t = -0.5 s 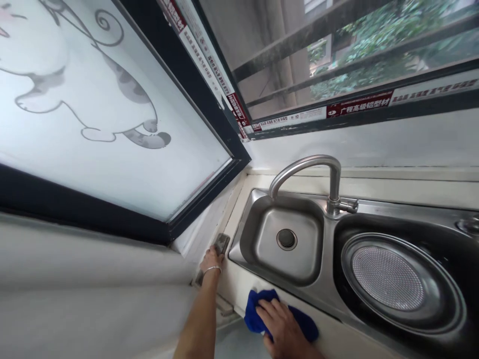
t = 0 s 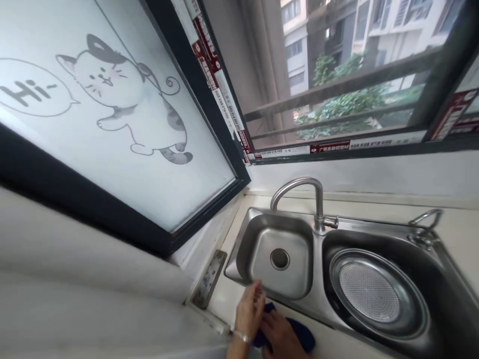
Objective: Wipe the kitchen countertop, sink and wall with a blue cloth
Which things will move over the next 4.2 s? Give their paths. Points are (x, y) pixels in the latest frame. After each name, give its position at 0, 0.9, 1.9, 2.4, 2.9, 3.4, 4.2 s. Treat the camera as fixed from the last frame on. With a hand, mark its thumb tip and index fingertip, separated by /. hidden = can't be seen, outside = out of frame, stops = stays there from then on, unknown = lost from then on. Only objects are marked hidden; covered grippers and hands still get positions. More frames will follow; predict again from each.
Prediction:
blue cloth: (286, 330) (285, 330) outside (300, 330) (244, 293) (242, 301) (310, 339)
left hand: (262, 294)/(262, 282) (259, 322)/(267, 308) outside/(304, 343) outside outside outside (246, 307)/(251, 301)
right hand: (265, 350)/(254, 324) (275, 352)/(261, 320) outside/(304, 346) (290, 329)/(286, 301) (229, 300)/(233, 280) (231, 324)/(224, 307) (297, 335)/(289, 313)

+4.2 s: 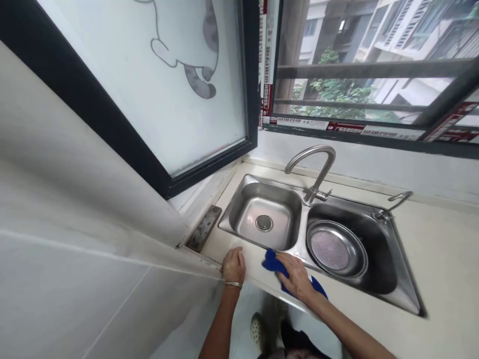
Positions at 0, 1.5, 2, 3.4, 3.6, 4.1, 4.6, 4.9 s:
blue cloth: (290, 274) (231, 223) (230, 228) (233, 230) (236, 229) (237, 233) (234, 231) (248, 234)
right hand: (281, 272)/(274, 258) (230, 231)/(225, 218) (229, 233)/(222, 232) (223, 226)/(221, 224) (226, 229)/(223, 228) (229, 230)/(227, 230) (226, 230)/(223, 229) (240, 237)/(239, 237)

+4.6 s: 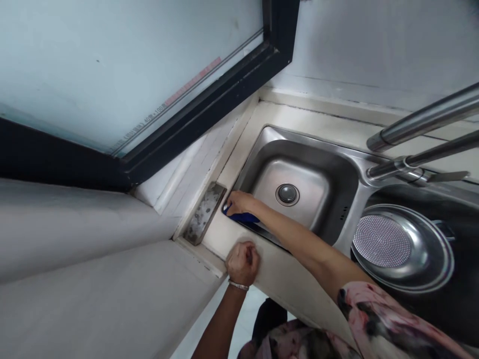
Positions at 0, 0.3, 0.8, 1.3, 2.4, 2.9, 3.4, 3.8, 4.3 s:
blue cloth: (242, 214) (261, 222) (255, 212) (249, 215) (293, 240) (251, 217) (242, 208) (240, 196) (250, 173)
right hand: (231, 214)/(228, 210) (249, 225)/(247, 224) (239, 217)/(235, 212) (238, 216)/(235, 209) (277, 241)/(273, 234) (239, 218)/(239, 214) (226, 208)/(227, 204) (235, 194)/(235, 190) (251, 158)/(254, 156)

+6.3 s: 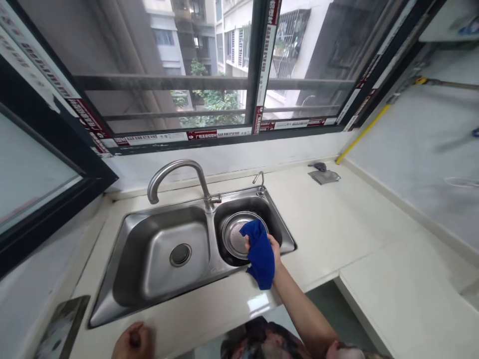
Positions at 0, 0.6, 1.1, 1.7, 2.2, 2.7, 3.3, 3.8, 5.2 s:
blue cloth: (259, 253) (310, 239) (307, 233) (305, 215) (306, 217) (305, 214) (305, 214) (304, 224) (311, 238)
right hand: (262, 233)/(250, 234) (301, 239)/(301, 228) (297, 231)/(299, 221) (296, 215)/(297, 206) (297, 215)/(299, 208) (297, 213)/(299, 208) (296, 213)/(298, 207) (298, 223)/(299, 216) (307, 237)/(307, 231)

